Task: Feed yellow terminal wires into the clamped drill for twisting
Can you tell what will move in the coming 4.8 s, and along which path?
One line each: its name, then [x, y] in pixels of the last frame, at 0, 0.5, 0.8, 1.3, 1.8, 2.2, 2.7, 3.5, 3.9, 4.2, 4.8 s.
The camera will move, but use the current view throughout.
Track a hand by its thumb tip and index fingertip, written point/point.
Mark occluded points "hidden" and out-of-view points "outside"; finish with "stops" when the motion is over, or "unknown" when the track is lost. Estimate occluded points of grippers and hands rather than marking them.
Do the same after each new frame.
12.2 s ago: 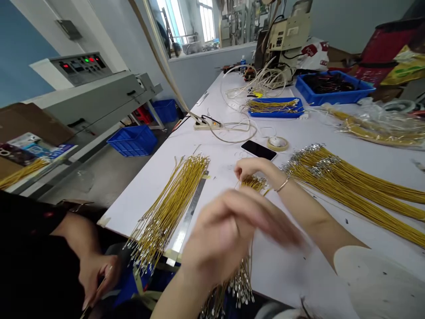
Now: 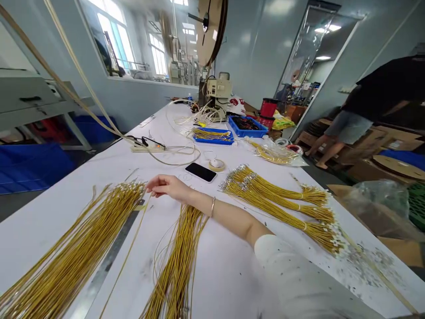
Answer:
yellow terminal wire: [127, 254] [127, 266] [123, 273] [126, 266] [106, 273] [105, 271] [105, 269] [111, 263] stops
right hand: [150, 190]/[147, 187] [147, 183]/[154, 181] [147, 190]/[154, 186] [149, 202]/[154, 195] [140, 208]/[138, 203] [139, 209]/[138, 204] [139, 208]/[140, 203] stops

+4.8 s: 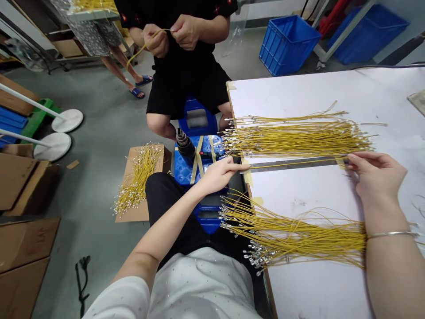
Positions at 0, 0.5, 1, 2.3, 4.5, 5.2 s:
yellow terminal wire: [296, 163] [296, 163] [295, 162] [282, 162] [292, 164] [285, 163]
left hand: [233, 168]/[250, 166] [234, 168]/[249, 166] [236, 167]/[249, 163] [244, 168]/[236, 168] [238, 169]/[238, 173] [241, 168]/[236, 171]
right hand: [346, 158]/[356, 155] [346, 158]/[356, 155] [345, 158]/[355, 155] [342, 153]/[347, 154] unknown

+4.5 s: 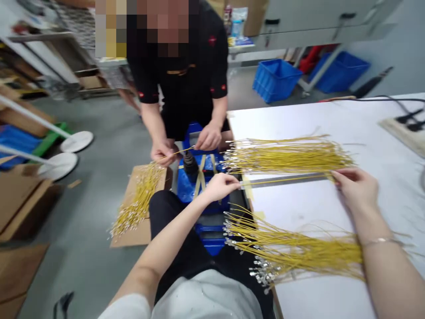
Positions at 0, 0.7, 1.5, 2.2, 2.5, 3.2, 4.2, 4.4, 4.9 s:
yellow terminal wire: [287, 179] [281, 178] [285, 179] [285, 178] [285, 179] [279, 175] [223, 147] stops
left hand: [239, 185]/[240, 188] [242, 184]/[238, 187] [240, 185]/[240, 186] [240, 185]/[240, 186] [239, 185]/[240, 186] [228, 183]/[230, 184] [175, 159]/[177, 159] [177, 156]/[179, 156] [180, 154]/[181, 155]

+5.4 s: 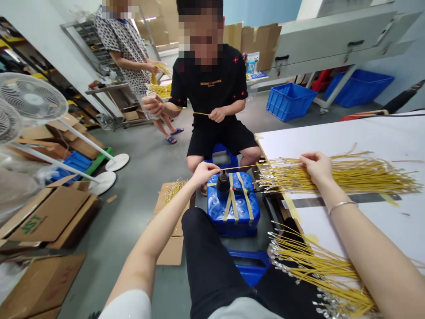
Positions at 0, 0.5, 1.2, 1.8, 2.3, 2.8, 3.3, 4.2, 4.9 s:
yellow terminal wire: [260, 164] [261, 164] [262, 165] [263, 164] [262, 163] [262, 162] [291, 160] [340, 162] hidden
left hand: [220, 170]/[221, 172] [219, 170]/[222, 171] [219, 171]/[220, 171] [217, 171]/[221, 168] [216, 170]/[221, 167] [217, 168]/[220, 168] [242, 167]/[244, 166] [364, 232]/[368, 214] [365, 233]/[365, 214]
right hand: [299, 158]/[302, 156] [300, 159]/[303, 156] [299, 161]/[302, 157] [300, 162]/[304, 157] [301, 161]/[305, 157] [300, 160]/[306, 156] [348, 151]/[355, 147] outside outside

